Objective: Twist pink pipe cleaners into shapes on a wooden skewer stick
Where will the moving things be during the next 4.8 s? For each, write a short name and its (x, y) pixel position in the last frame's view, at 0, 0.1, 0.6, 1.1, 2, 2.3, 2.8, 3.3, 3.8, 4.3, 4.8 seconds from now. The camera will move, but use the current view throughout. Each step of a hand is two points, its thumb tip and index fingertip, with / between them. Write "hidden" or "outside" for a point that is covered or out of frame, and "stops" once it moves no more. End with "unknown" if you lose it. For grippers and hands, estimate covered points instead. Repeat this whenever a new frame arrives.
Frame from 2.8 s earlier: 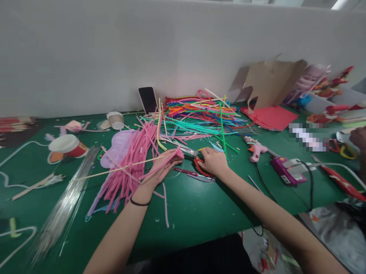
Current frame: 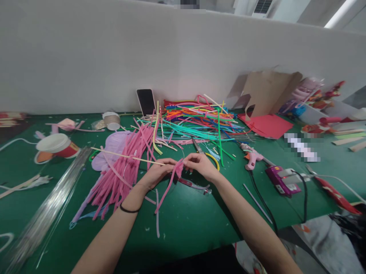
wooden skewer with pink pipe-cleaner shape: (144, 161) (144, 161) (144, 161) (146, 156) (159, 155) (159, 155) (160, 153) (164, 150) (160, 151) (162, 153) (157, 149)
pink pipe cleaner: (168, 189) (168, 189) (169, 189) (170, 185) (160, 187) (185, 151) (207, 139) (193, 158) (187, 155) stops
slim red tool in clear wrapper: (193, 185) (193, 185) (193, 185) (193, 185) (193, 198) (193, 198) (191, 191) (191, 191) (177, 198) (181, 202) (181, 202)
left hand: (177, 169)/(179, 166) (177, 169)/(179, 166) (177, 168)/(179, 165) (176, 160)/(179, 162) (176, 166)/(175, 172) (175, 164)/(177, 170) (169, 154)/(173, 160) (172, 156)/(173, 166) (170, 155)/(168, 167) (170, 155)/(166, 168) (165, 153)/(167, 161)
right hand: (183, 163)/(184, 165) (183, 163)/(184, 165) (183, 161)/(182, 165) (184, 156)/(182, 159) (183, 167)/(179, 161) (202, 146)/(201, 146) (229, 135)/(228, 137) (204, 144)/(205, 145) (177, 179)/(171, 168) (173, 182)/(169, 175) (176, 170)/(173, 165)

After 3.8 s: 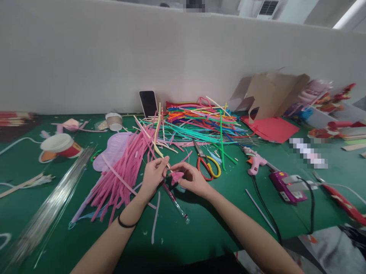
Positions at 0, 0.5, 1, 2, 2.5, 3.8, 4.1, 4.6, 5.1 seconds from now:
wooden skewer with pink pipe-cleaner shape: (160, 153) (162, 156) (157, 151) (173, 192) (172, 203) (173, 208) (176, 206) (180, 203) (172, 200)
pink pipe cleaner: (184, 159) (184, 159) (184, 159) (184, 159) (184, 159) (184, 159) (184, 159) (173, 157) (165, 147)
left hand: (170, 158)/(168, 169) (170, 157)/(166, 171) (165, 155)/(167, 164) (184, 175)/(184, 175) (183, 170)/(179, 172) (183, 169)/(180, 171) (175, 166)/(175, 160) (167, 164)/(166, 165) (155, 154)/(154, 154)
right hand: (177, 182)/(170, 171) (173, 185)/(169, 178) (175, 173)/(172, 168) (201, 148)/(200, 146) (182, 163)/(180, 158) (183, 161)/(184, 168) (187, 162)/(189, 170) (191, 158)/(190, 163) (192, 157)/(191, 161)

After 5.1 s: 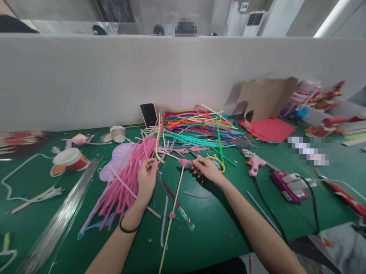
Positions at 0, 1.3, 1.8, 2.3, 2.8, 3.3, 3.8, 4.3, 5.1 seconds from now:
wooden skewer with pink pipe-cleaner shape: (174, 205) (168, 200) (189, 202) (197, 210) (197, 210) (197, 210) (201, 211) (199, 210) (191, 219)
pink pipe cleaner: (166, 155) (224, 151) (223, 151) (202, 156) (199, 160) (198, 162) (194, 165) (191, 165) (190, 176)
slim red tool in clear wrapper: (179, 207) (179, 207) (199, 197) (204, 205) stops
pale lilac pipe cleaner: (164, 221) (164, 221) (172, 219) stops
left hand: (156, 162)/(156, 162) (171, 169)/(169, 176) (183, 175)/(183, 177) (171, 167)/(170, 166) (171, 172)/(174, 167) (175, 175)/(177, 175) (178, 178)/(179, 177) (177, 177)/(178, 179) (173, 178)/(175, 179)
right hand: (192, 162)/(192, 167) (219, 148)/(211, 152) (221, 149)/(212, 153) (200, 155)/(197, 157) (197, 157)/(199, 162) (193, 161)/(197, 166) (190, 165)/(196, 169) (188, 172)/(190, 169) (187, 179)/(187, 178)

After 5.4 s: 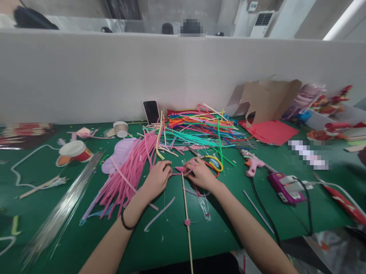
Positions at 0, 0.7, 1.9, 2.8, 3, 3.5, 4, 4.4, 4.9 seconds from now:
pink pipe cleaner: (188, 172) (184, 172) (186, 167) (184, 163) (185, 163) (185, 162) (182, 163) (180, 162) (175, 162)
left hand: (171, 173)/(172, 175) (171, 172)/(175, 170) (180, 174)/(181, 175) (175, 176)/(176, 170) (175, 172)/(177, 171) (176, 173)/(178, 173) (176, 174)/(178, 173) (176, 174)/(178, 174) (179, 171)/(178, 173)

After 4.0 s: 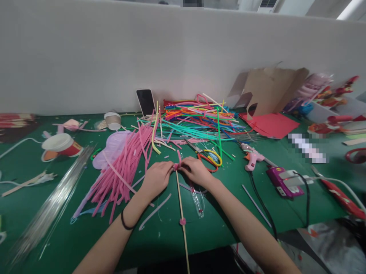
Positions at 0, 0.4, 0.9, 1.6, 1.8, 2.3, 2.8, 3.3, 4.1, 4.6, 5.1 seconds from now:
wooden skewer with pink pipe-cleaner shape: (181, 212) (181, 212) (181, 211) (182, 210) (183, 210) (187, 207) (186, 214) (187, 215) (187, 213) (186, 220) (188, 218)
pink pipe cleaner: (179, 158) (177, 157) (171, 157) (162, 166) (160, 164) (159, 162) (159, 165) (159, 164) (161, 160) (168, 169) (170, 169)
left hand: (172, 169)/(174, 169) (172, 169)/(174, 169) (176, 167)/(175, 168) (173, 169)/(172, 170) (169, 166)/(167, 168) (168, 164)/(164, 165) (171, 167)/(167, 166) (171, 168)/(168, 166) (168, 162)/(164, 158) (163, 166)/(169, 161) (169, 175)/(165, 170)
right hand: (179, 168)/(179, 170) (178, 169)/(177, 170) (178, 169)/(175, 168) (182, 162)/(180, 163) (183, 160)/(182, 162) (183, 160)/(182, 161) (179, 171)/(180, 170) (178, 172)/(178, 171) (181, 171)/(181, 166) (175, 179)/(176, 166) (179, 170)/(180, 167)

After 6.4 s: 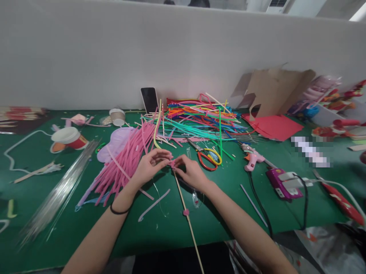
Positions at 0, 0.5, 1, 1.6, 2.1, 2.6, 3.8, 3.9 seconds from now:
pink pipe cleaner: (171, 159) (177, 162) (182, 157) (177, 160) (176, 155) (176, 159) (160, 163) (160, 164)
left hand: (170, 162)/(169, 154) (172, 164)/(176, 159) (173, 166)/(174, 166) (171, 165)/(173, 163) (173, 168)/(176, 155) (172, 167)/(174, 160) (171, 166)/(168, 168) (172, 166)/(169, 168)
right hand: (174, 169)/(174, 164) (173, 167)/(173, 166) (179, 160)/(178, 163) (177, 165)/(172, 161) (178, 162)/(174, 161) (176, 163)/(174, 161) (179, 165)/(180, 162) (179, 165)/(177, 159)

